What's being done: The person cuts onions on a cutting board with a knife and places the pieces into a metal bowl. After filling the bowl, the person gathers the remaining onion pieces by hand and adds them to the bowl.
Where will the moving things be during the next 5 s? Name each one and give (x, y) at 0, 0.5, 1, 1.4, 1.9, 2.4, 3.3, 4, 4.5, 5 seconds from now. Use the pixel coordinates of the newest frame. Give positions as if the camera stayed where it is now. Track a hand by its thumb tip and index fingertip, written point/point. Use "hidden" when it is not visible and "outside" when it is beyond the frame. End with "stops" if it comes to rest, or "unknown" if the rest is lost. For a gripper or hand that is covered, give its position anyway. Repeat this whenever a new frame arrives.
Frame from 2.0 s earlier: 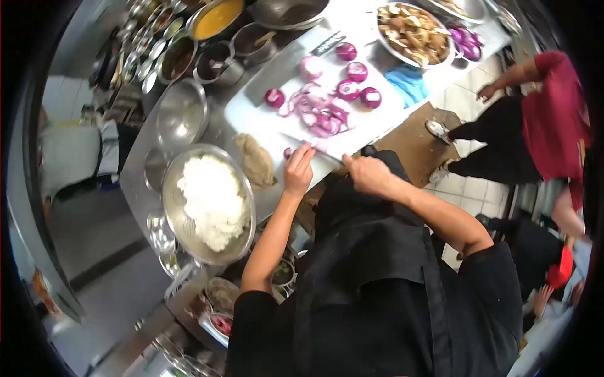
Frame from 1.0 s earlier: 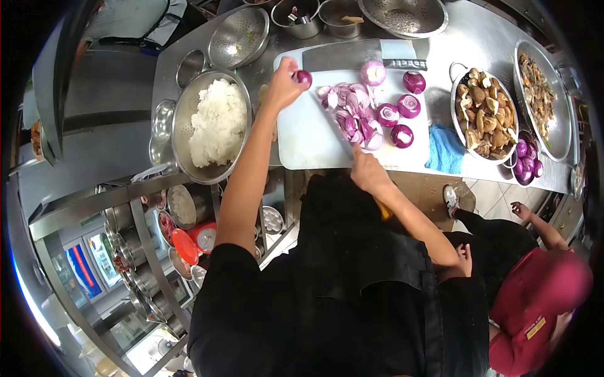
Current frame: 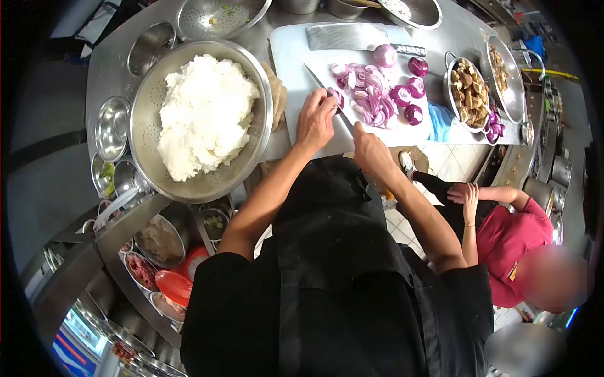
long kitchen knife with orange handle: (343, 117) (358, 115) (355, 117) (348, 117) (344, 115) (341, 113) (345, 124) (339, 116) (341, 118) (332, 118)
dark purple peeled onion: (333, 99) (337, 111) (338, 113) (337, 114) stops
left hand: (332, 110)/(335, 100) (339, 118)/(340, 103) (338, 117)/(344, 109) (335, 117)/(341, 110) (331, 117)/(337, 112) (327, 117)/(334, 113) (328, 119)/(331, 114) (323, 123)/(334, 117) stops
right hand: (359, 142)/(359, 131) (378, 146)/(379, 129) (376, 145)/(373, 135) (369, 145)/(367, 133) (362, 142)/(360, 128) (359, 142)/(358, 131) (364, 149)/(364, 139) (360, 139)/(358, 129) (364, 147)/(361, 133) (352, 140)/(349, 130)

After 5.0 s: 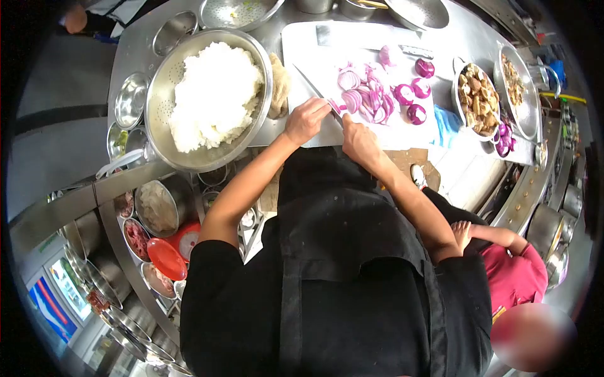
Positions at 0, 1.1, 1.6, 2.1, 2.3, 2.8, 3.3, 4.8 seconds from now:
long kitchen knife with orange handle: (332, 109) (353, 114) (342, 114) (342, 112) (340, 112) (340, 112) (336, 112) (359, 116)
purple onion half: hidden (327, 79) (327, 114) (327, 110) (327, 111) (325, 111) (326, 110) (340, 113)
left hand: (321, 113)/(328, 108) (330, 81)/(332, 74) (326, 120)/(330, 111) (324, 112)/(331, 104) (322, 116)/(331, 108) (320, 115)/(328, 109) (321, 116)/(325, 111) (334, 112)/(337, 108)
right hand: (350, 133)/(348, 123) (366, 136)/(367, 124) (362, 138)/(361, 128) (361, 134)/(361, 128) (359, 135)/(360, 130) (357, 137)/(360, 131) (352, 138)/(356, 133) (373, 145)/(373, 128)

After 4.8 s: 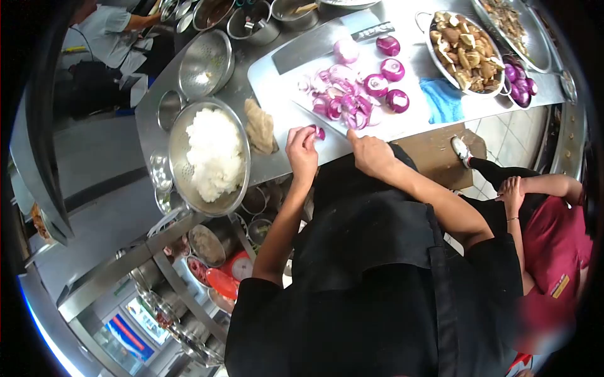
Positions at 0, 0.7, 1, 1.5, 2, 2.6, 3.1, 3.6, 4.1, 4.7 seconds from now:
long kitchen knife with orange handle: (336, 128) (324, 135) (322, 135) (323, 126) (343, 128) (330, 113) (308, 134) (320, 113) (327, 133) (314, 122)
pale pink peeled onion: (346, 51) (346, 51) (346, 51) (346, 51) (349, 51) (295, 122) (290, 128) (303, 124) stops
left hand: (311, 134)/(311, 130) (312, 136)/(313, 133) (310, 136)/(312, 132) (307, 135)/(310, 129) (350, 57)/(356, 37) (304, 132)/(289, 117) (287, 130)/(283, 123) (302, 130)/(297, 116) (302, 134)/(300, 121) (302, 134)/(298, 123)
right hand: (359, 151)/(355, 133) (346, 150)/(347, 145) (345, 155)/(342, 144) (346, 145)/(342, 135) (361, 150)/(357, 133) (357, 138)/(348, 115) (335, 154)/(331, 142) (335, 130)/(336, 117) (354, 153)/(350, 140) (338, 140)/(330, 125)

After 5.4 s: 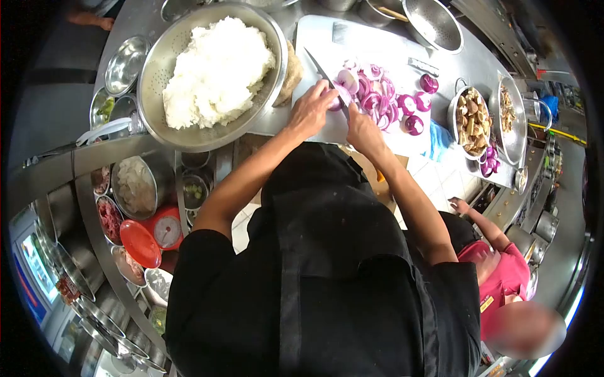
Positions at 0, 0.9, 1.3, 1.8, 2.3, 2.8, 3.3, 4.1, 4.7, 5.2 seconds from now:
long kitchen knife with orange handle: (339, 97) (340, 100) (330, 93) (347, 108) (337, 104) (334, 106) (330, 101) (429, 137) (354, 130) (353, 117)
pale pink onion half: hidden hidden hidden hidden hidden hidden hidden hidden (328, 60) (332, 107)
left hand: (330, 105)/(337, 96) (328, 102)/(333, 94) (329, 103)/(332, 95) (328, 107)/(326, 97) (322, 100)/(329, 97) (321, 101)/(327, 98) (318, 100)/(329, 97) (337, 87)/(357, 57) (329, 70)/(333, 54) (324, 114)/(330, 103)
right hand: (351, 121)/(353, 113) (355, 128)/(354, 116) (345, 127)/(345, 113) (360, 134)/(361, 125) (349, 133)/(350, 122) (351, 137)/(351, 124) (346, 134)/(346, 116) (436, 172)/(442, 158) (370, 156)/(367, 144) (370, 148)/(370, 136)

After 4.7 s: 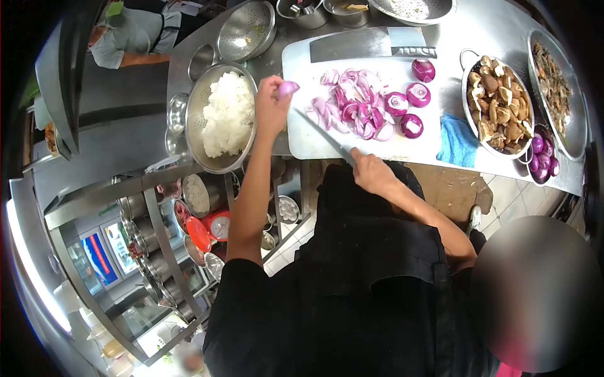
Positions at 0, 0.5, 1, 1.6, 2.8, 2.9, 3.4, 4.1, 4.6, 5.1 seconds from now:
long kitchen knife with orange handle: (335, 144) (335, 131) (322, 125) (319, 124) (331, 128) (329, 128) (319, 125) (318, 127) stops
pale pink onion half: (287, 90) (308, 127) stops
left hand: (293, 97)/(288, 83) (305, 135)/(304, 125) (305, 130)/(307, 120) (306, 131)/(308, 123) (306, 132)/(301, 123) (301, 130)/(300, 124) (303, 127)/(306, 123) stops
right hand: (357, 168)/(355, 156) (356, 160)/(355, 148) (336, 149)/(336, 137) (335, 151)/(333, 140) (345, 155)/(348, 145) (346, 157)/(345, 147) (337, 153)/(336, 139) (332, 155)/(332, 142) (329, 156)/(331, 139) (327, 156)/(330, 142)

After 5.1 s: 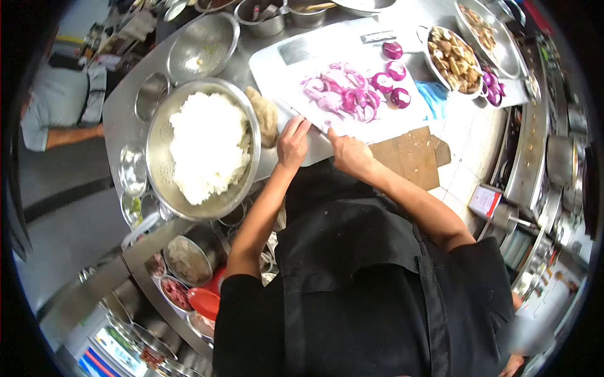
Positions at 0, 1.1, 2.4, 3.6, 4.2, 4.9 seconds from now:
long kitchen knife with orange handle: (316, 127) (349, 131) (313, 117) (327, 119) (324, 116) (324, 123)
purple peeled onion with white cut end: (382, 83) (383, 84) (313, 114) (321, 122) stops
left hand: (304, 131)/(308, 123) (390, 92)/(394, 72) (312, 123)/(311, 114) (317, 125)/(319, 118) (312, 125)/(316, 124) (312, 128)/(315, 124)
right hand: (339, 150)/(336, 136) (366, 148)/(358, 136) (340, 136)/(336, 126) (354, 142)/(347, 128) (352, 142)/(346, 128) (349, 144)/(343, 131)

